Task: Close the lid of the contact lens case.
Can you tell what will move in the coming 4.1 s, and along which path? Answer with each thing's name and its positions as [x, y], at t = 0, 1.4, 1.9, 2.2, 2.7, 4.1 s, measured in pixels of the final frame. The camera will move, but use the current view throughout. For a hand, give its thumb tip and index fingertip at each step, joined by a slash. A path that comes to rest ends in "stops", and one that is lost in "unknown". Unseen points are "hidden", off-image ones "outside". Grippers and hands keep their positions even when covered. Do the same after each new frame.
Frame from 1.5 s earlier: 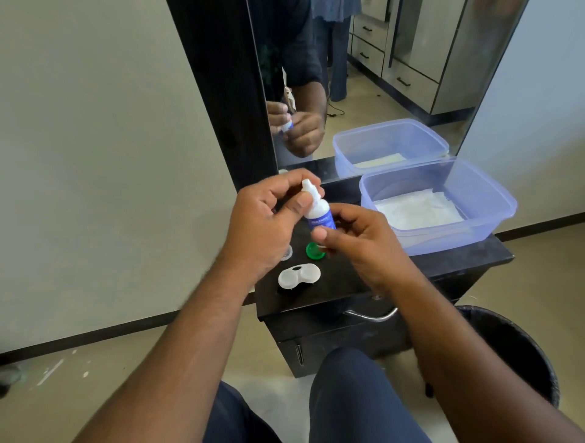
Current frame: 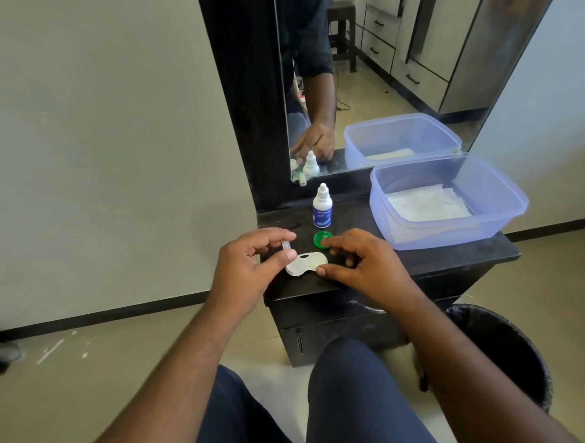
white lens case cap: [286, 247] [293, 264] stops
left hand: [294, 252]/[294, 233] [301, 277]/[297, 265] [295, 273]/[295, 256] [304, 276]/[291, 268] [303, 276]/[294, 263] [303, 277]/[300, 255]
right hand: [319, 270]/[318, 237] [316, 267]/[315, 248] stops

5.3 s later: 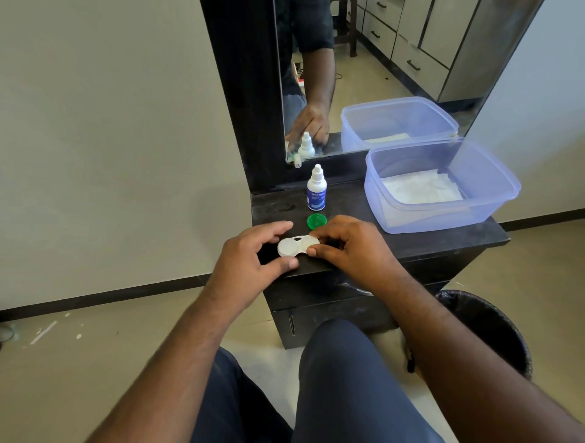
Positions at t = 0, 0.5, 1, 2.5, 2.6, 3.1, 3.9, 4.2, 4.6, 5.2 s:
green lens case cap: [316, 221] [316, 221] [318, 221] [308, 240] stops
left hand: [295, 259]/[293, 221] [291, 258]/[287, 242] stops
right hand: [308, 247]/[306, 229] [308, 249]/[306, 232] [321, 228]/[325, 208] [311, 250]/[300, 227] [310, 250]/[301, 227] [312, 248]/[302, 230] [307, 251]/[299, 237] [313, 250]/[299, 235] [308, 252]/[301, 231] [307, 253]/[301, 230]

